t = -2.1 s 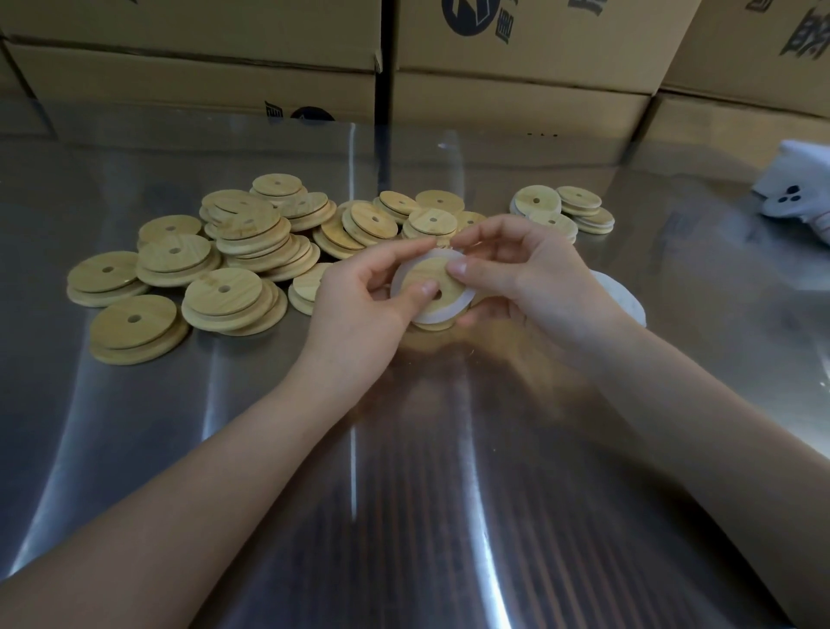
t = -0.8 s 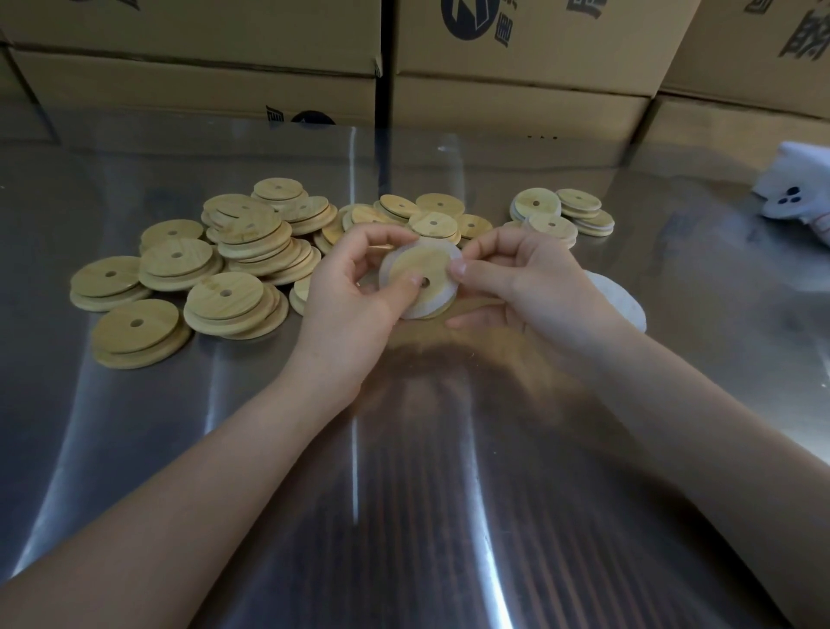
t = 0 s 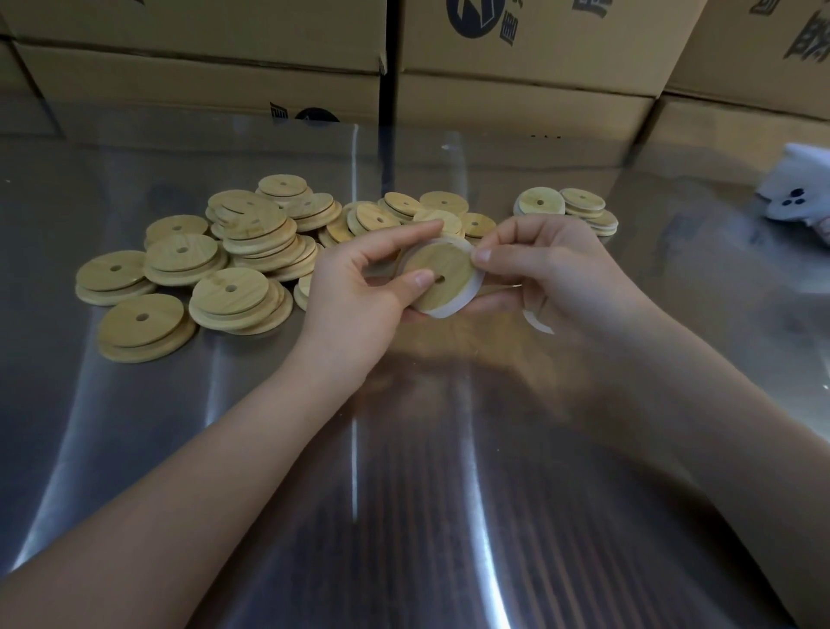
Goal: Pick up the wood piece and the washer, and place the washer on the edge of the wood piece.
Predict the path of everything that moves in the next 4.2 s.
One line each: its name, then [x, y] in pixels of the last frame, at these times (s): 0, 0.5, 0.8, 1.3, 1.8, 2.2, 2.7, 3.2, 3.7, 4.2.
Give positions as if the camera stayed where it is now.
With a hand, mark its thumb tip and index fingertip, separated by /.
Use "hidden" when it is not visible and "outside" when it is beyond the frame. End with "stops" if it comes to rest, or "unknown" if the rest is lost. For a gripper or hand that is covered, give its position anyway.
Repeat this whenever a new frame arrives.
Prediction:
round wooden lid with hole: [438, 276] [430, 298] [422, 286] [430, 279] [428, 296] [426, 297] [427, 289] [435, 290] [431, 279] [426, 290]
translucent white ring washer: [441, 276] [433, 298] [424, 286] [433, 279] [429, 296] [428, 293] [431, 286] [436, 285] [434, 279] [426, 286]
left hand: [431, 272]/[447, 218] [440, 288]/[461, 242] [428, 275]/[441, 232] [420, 271]/[438, 228] [428, 290]/[453, 255] [425, 288]/[444, 261] [437, 291]/[447, 245] [437, 295]/[461, 249] [430, 288]/[454, 235] [435, 290]/[449, 249]
right hand: [471, 258]/[478, 262] [457, 276]/[459, 274] [451, 269]/[459, 275] [466, 263]/[467, 270] [459, 275]/[461, 282] [450, 269]/[461, 278] [455, 264]/[458, 267] [470, 263]/[470, 273] [472, 274]/[473, 271] [460, 280]/[465, 276]

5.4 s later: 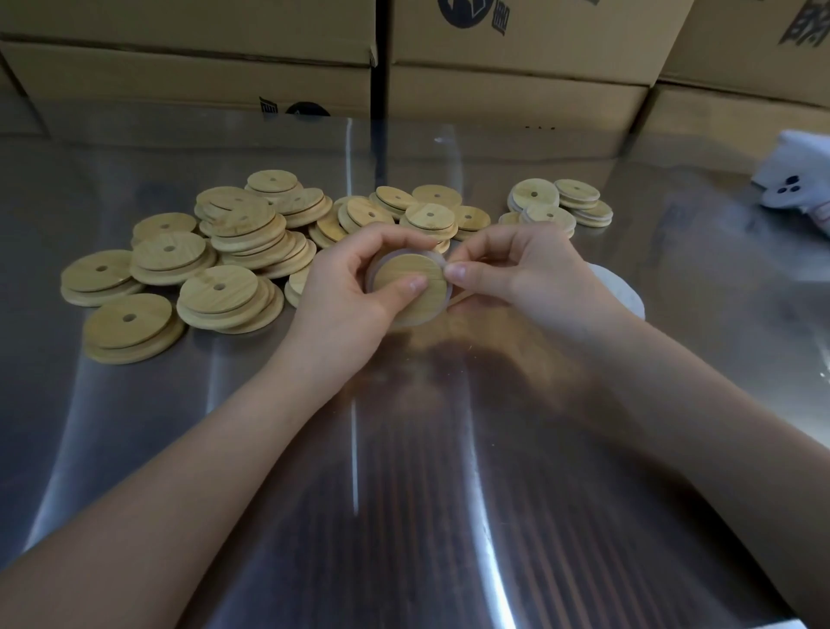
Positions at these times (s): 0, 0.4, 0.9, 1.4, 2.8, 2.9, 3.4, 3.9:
round wooden lid with hole: [409, 287] [414, 285] [420, 286] [421, 289] [578, 199] [585, 206] [591, 219] [588, 220]
translucent white ring washer: [409, 287] [412, 285] [419, 284] [421, 289] [580, 201] [587, 207] [593, 220] [589, 222]
left hand: [426, 280]/[437, 241] [425, 278]/[427, 239] [420, 273]/[428, 239] [426, 267]/[417, 225] [405, 271]/[424, 275] [406, 272]/[425, 276] [409, 275]/[427, 280] [415, 285]/[428, 292]
right hand: [446, 270]/[449, 278] [442, 268]/[450, 271] [453, 266]/[435, 243] [446, 273]/[425, 257] [599, 201]/[597, 186] [600, 211]/[606, 188] [596, 225]/[608, 209] [605, 239]/[598, 223]

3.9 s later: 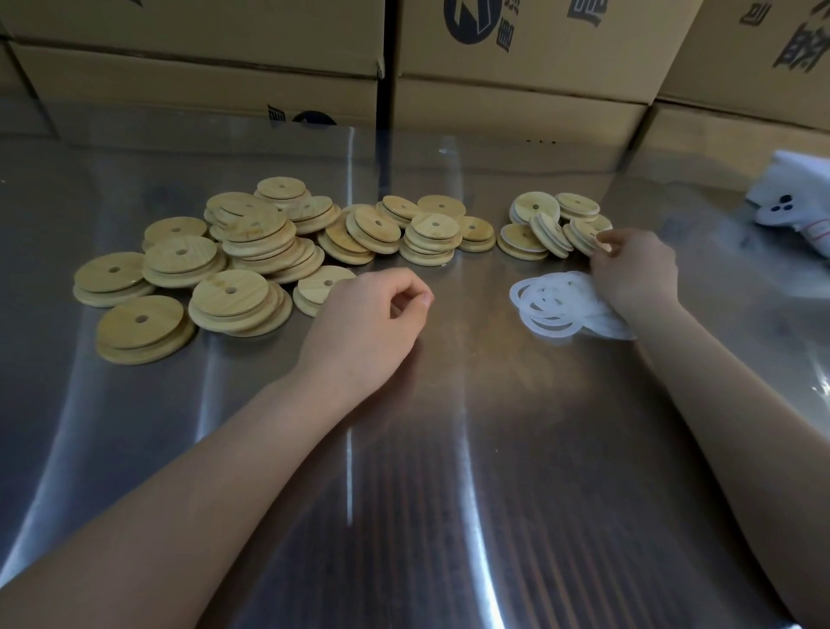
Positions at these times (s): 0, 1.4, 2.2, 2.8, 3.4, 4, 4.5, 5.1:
round wooden lid with hole: [324, 289] [379, 305] [404, 278] [431, 287] [437, 292] [446, 295] stops
translucent white ring washer: hidden [528, 292] [463, 287] [436, 285] [432, 288] [442, 292] stops
left hand: [422, 293]/[434, 300] [409, 309]/[361, 274] [432, 312]/[409, 246] [442, 280]/[443, 255] [420, 275]/[441, 250] [425, 277]/[450, 244] [426, 279]/[449, 257] [426, 269]/[424, 273]
right hand: [605, 252]/[598, 236] [529, 257]/[507, 260] [478, 248]/[461, 256] [460, 249]/[447, 248] [446, 257]/[449, 257] [463, 259]/[461, 262] [463, 265]/[461, 273] [460, 262]/[460, 269]

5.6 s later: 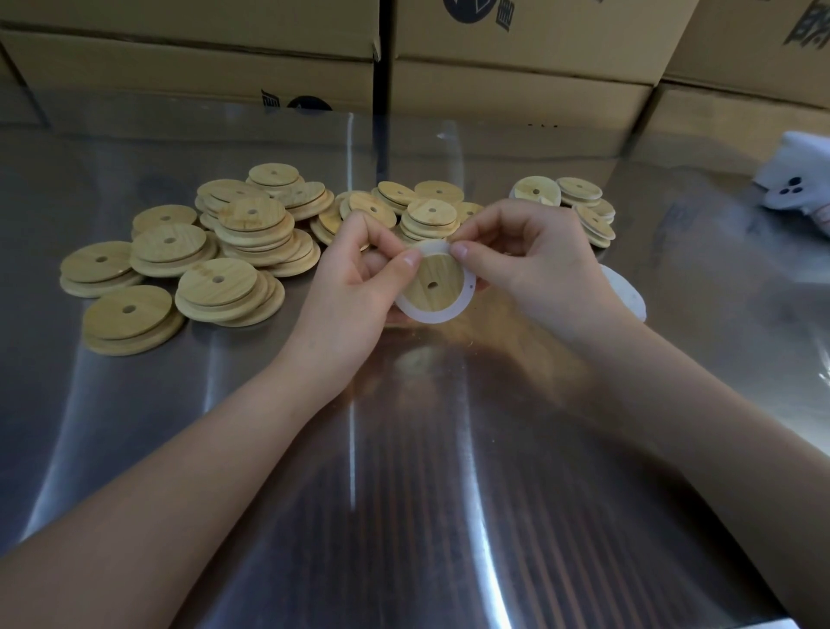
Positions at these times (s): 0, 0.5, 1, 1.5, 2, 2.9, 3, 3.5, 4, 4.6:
round wooden lid with hole: [433, 283] [437, 291] [432, 283] [429, 280] [416, 273] [416, 278] [414, 278] [420, 272] [421, 286] [425, 293]
translucent white ring washer: [434, 280] [440, 289] [432, 277] [430, 273] [416, 268] [419, 275] [417, 275] [418, 272] [421, 286] [425, 293]
left hand: [414, 254]/[405, 259] [434, 272]/[449, 240] [429, 270]/[440, 221] [420, 263]/[435, 224] [410, 261]/[422, 228] [404, 255]/[416, 222] [400, 256]/[411, 223] [406, 275]/[414, 218] [419, 271]/[437, 224] [420, 280]/[444, 240]
right hand: [453, 249]/[454, 246] [453, 252]/[448, 251] [457, 246]/[452, 241] [459, 249]/[450, 241] [450, 262]/[443, 238] [451, 263]/[450, 258] [449, 262]/[446, 257] [451, 253]/[448, 241] [457, 259]/[469, 231] [451, 263]/[467, 240]

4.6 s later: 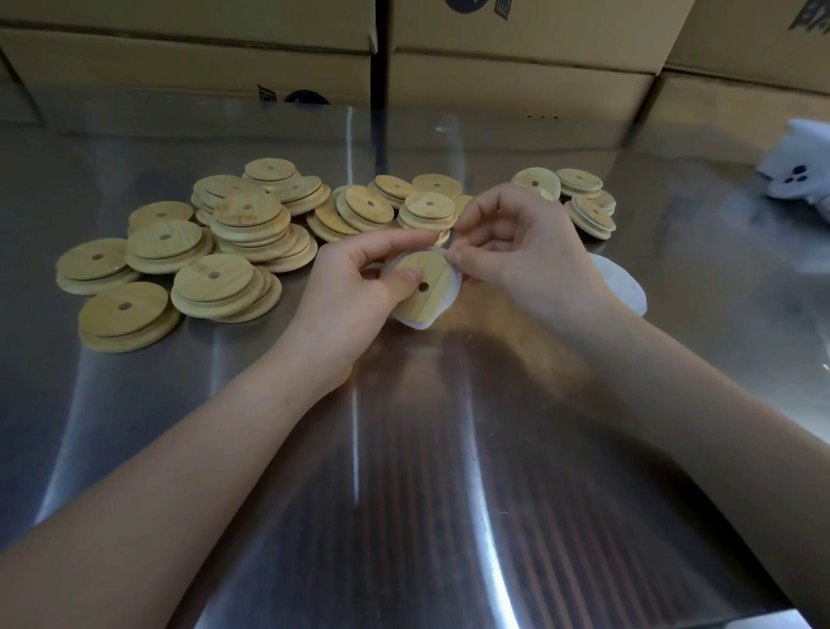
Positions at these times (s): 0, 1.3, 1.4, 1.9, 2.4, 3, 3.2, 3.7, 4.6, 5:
round wooden lid with hole: [423, 287] [421, 284] [420, 284] [419, 287] [417, 283] [415, 281] [413, 279] [409, 279] [414, 282] [412, 270]
translucent white ring washer: [423, 287] [422, 284] [422, 284] [419, 287] [419, 283] [415, 281] [413, 279] [411, 279] [414, 281] [413, 271]
left hand: [417, 273]/[440, 232] [412, 268]/[433, 230] [412, 270]/[439, 231] [427, 274]/[439, 238] [418, 271]/[431, 233] [417, 269]/[426, 236] [416, 267]/[425, 234] [409, 265]/[422, 233] [418, 265]/[436, 231] [403, 257]/[420, 220]
right hand: [448, 256]/[464, 232] [455, 257]/[473, 220] [452, 258]/[469, 228] [444, 253]/[469, 216] [451, 252]/[466, 222] [446, 257]/[466, 219] [444, 255]/[469, 219] [447, 258]/[466, 228] [446, 259]/[473, 232] [444, 249]/[439, 227]

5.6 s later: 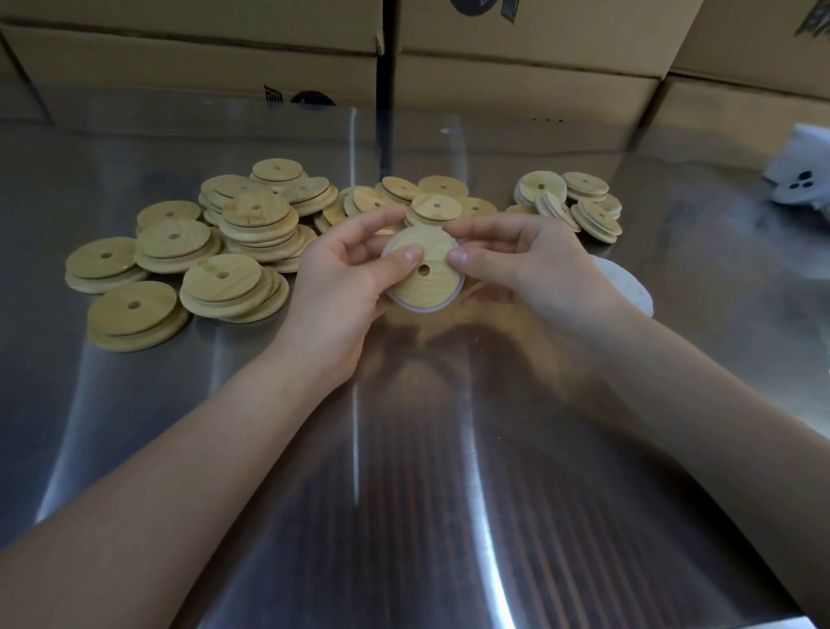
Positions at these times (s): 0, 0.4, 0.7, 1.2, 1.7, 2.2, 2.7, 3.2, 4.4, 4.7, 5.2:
round wooden lid with hole: [424, 270] [438, 257] [438, 255] [438, 248] [511, 212] [548, 216] [587, 214] [585, 220] [581, 231] stops
translucent white ring washer: [424, 271] [438, 258] [438, 255] [439, 248] [511, 212] [549, 217] [587, 214] hidden hidden hidden hidden
short stack of wooden lids: [434, 211] [434, 211] [434, 211] [434, 211] [434, 211] [434, 211] [434, 211] [434, 211] [423, 223] [412, 246] [404, 269]
tall stack of wooden lids: [258, 219] [258, 219] [258, 219] [258, 219] [258, 219] [258, 219] [258, 219] [258, 219] [258, 219] [256, 223] [277, 246]
left hand: [415, 252]/[410, 214] [409, 243]/[422, 248] [408, 240]/[421, 241] [412, 253]/[417, 233] [415, 255]/[424, 244] [408, 259]/[426, 248] [404, 261]/[425, 252] [403, 271]/[434, 264] [408, 274]/[435, 270] [320, 231]/[310, 183] [334, 260]/[315, 226]
right hand: [450, 257]/[445, 234] [472, 247]/[450, 242] [472, 245]/[456, 237] [466, 236]/[457, 241] [533, 208]/[526, 191] [552, 224]/[548, 210] [587, 203]/[587, 201] [603, 217]/[592, 198] [406, 203]/[426, 193] [396, 228]/[406, 216] [391, 278]/[399, 238]

